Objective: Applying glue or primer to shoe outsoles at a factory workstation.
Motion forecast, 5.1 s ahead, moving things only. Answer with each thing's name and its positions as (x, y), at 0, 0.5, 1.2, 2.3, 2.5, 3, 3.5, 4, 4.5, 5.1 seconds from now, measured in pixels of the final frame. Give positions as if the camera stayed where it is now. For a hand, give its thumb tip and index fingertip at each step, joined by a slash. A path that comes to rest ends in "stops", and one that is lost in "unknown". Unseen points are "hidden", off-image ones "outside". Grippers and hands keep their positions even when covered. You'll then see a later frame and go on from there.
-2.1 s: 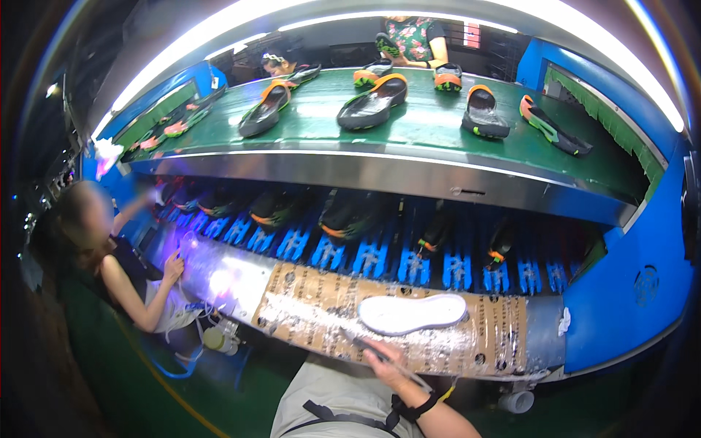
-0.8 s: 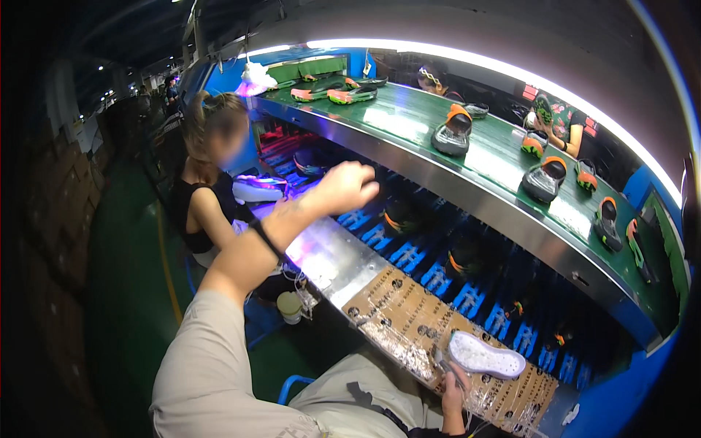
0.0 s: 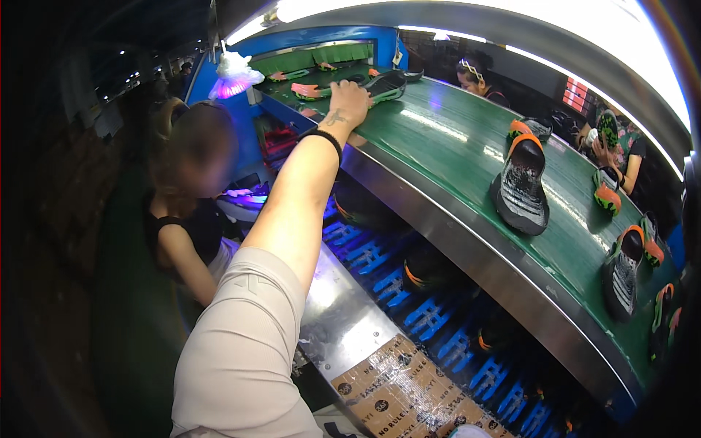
glue brush with feed tube: hidden hidden outside (441, 437) (440, 437) (431, 437) outside (464, 434) outside outside
black outsole with orange heel: (376, 90) (408, 138) (396, 356) (403, 428) outside outside (408, 428) outside (396, 432) (389, 412)
left hand: (363, 97)/(358, 93) (400, 93)/(383, 100) (399, 346)/(415, 346) unknown
right hand: outside outside outside (435, 437)/(442, 429) (434, 437)/(441, 429) outside/(433, 428) outside outside/(463, 428) outside outside

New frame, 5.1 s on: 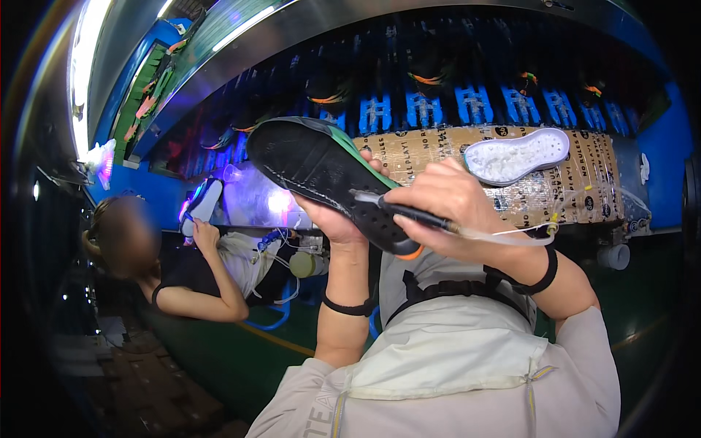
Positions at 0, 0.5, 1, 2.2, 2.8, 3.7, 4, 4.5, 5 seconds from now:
glue brush with feed tube: (405, 211) (400, 233) (419, 221) (425, 222) (477, 166) (419, 172) (427, 241) (391, 187) (391, 169)
black outsole with orange heel: (332, 184) (298, 169) (347, 121) (440, 141) (357, 197) (409, 191) (393, 184) (387, 196) (383, 194)
left hand: (290, 181)/(358, 151) (249, 178)/(303, 125) (264, 125)/(340, 81) (464, 90)/(451, 125) (304, 204)/(355, 182) (381, 211)/(416, 191) (363, 209)/(408, 186) (361, 215)/(392, 186) (354, 217)/(396, 186)
right hand: (402, 221)/(393, 204) (407, 250)/(390, 234) (425, 238)/(404, 217) (435, 233)/(411, 220) (480, 167)/(476, 158) (404, 170)/(406, 158) (424, 246)/(422, 230) (384, 190)/(374, 171) (389, 190)/(380, 168)

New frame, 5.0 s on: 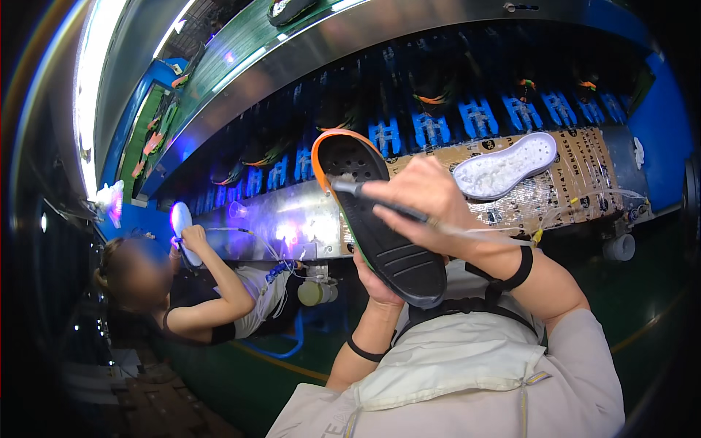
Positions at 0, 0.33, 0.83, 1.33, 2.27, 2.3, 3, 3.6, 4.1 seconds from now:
glue brush with feed tube: (378, 198) (375, 230) (378, 246) (388, 291) (363, 263) (362, 267) (402, 302) (428, 273) (440, 274)
black outsole with orange heel: (378, 221) (371, 213) (342, 208) (319, 205) (316, 195) (316, 197) (308, 203) (381, 161) (437, 176)
left hand: (353, 245)/(389, 212) (346, 244)/(381, 211) (329, 238)/(361, 207) (311, 235)/(356, 199) (307, 243)/(363, 198) (309, 240)/(366, 197) (290, 243)/(359, 195) (312, 192)/(375, 167) (388, 172)/(416, 171)
right hand: (379, 217)/(367, 199) (380, 238)/(371, 224) (385, 259)/(369, 246) (394, 298)/(374, 287) (374, 273)/(364, 261) (374, 278)/(365, 267) (409, 302)/(391, 293) (436, 287)/(421, 272) (448, 283)/(427, 272)

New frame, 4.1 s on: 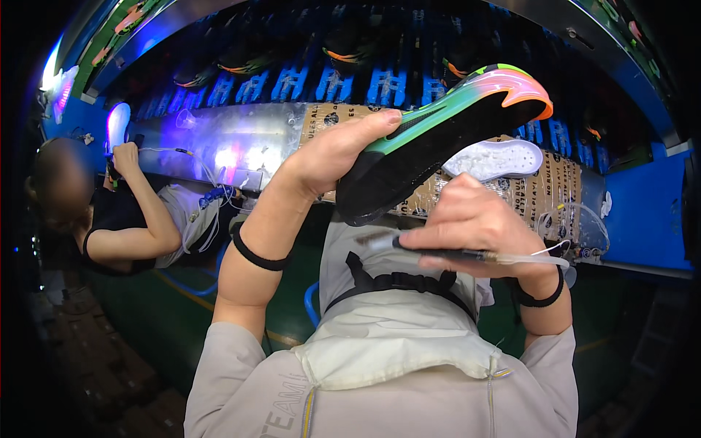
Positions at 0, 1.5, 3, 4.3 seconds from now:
glue brush with feed tube: (422, 247) (402, 215) (462, 177) (414, 177)
black outsole with orange heel: (440, 140) (385, 162) (338, 172) (324, 158)
left hand: (391, 115)/(416, 127) (340, 162)/(386, 155) (312, 187)/(355, 176) (293, 180)/(347, 157)
right hand: (426, 259)/(411, 242) (420, 228)/(399, 213) (475, 182)/(464, 167) (418, 188)/(417, 168)

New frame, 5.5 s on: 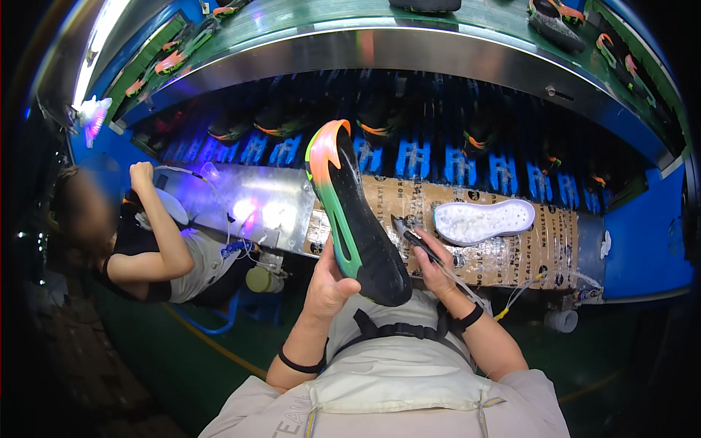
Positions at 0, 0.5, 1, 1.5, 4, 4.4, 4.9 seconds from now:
glue brush with feed tube: (415, 240) (418, 243) (417, 242) (414, 242) (404, 244) (404, 243) (395, 241)
black outsole with orange heel: (356, 215) (344, 221) (322, 244) (367, 237) hidden hidden hidden
left hand: (353, 287)/(353, 224) (297, 263)/(343, 230) (275, 263)/(332, 281) (317, 302)/(350, 250) unknown
right hand: (415, 250)/(417, 232) (416, 249)/(419, 230) (416, 250)/(419, 231) (415, 250)/(416, 232) (400, 252)/(402, 232) (398, 249)/(401, 229) (395, 247)/(396, 231)

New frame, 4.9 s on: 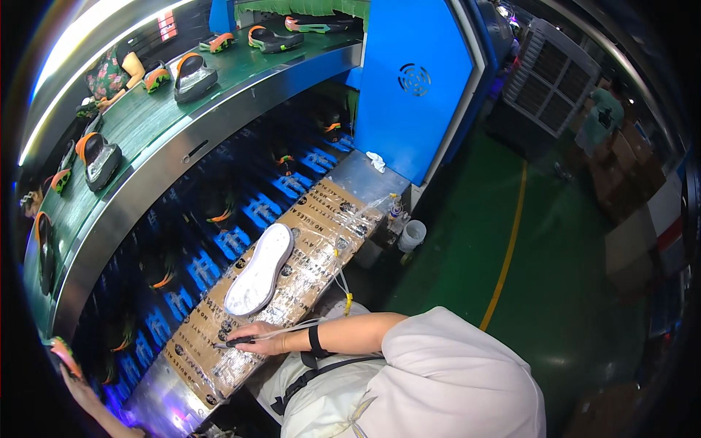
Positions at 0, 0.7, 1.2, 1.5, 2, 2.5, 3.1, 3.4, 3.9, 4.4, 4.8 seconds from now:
glue brush with feed tube: (239, 342) (246, 301) (210, 329) (206, 331) (204, 338) (243, 369) (199, 356) (203, 355) (230, 387) (238, 392) (216, 368)
black outsole with orange heel: hidden (207, 363) (226, 357) (225, 360) (226, 363) (201, 365) (211, 367) (206, 367) (175, 368) (146, 371) (136, 343)
right hand: (242, 345)/(232, 335) (247, 304)/(241, 302) (212, 331)/(206, 326) (206, 336)/(200, 330) (204, 344)/(196, 336) (247, 373)/(233, 365) (204, 357)/(190, 348) (216, 364)/(198, 358) (230, 387)/(211, 385) (241, 394)/(220, 395) (232, 380)/(209, 377)

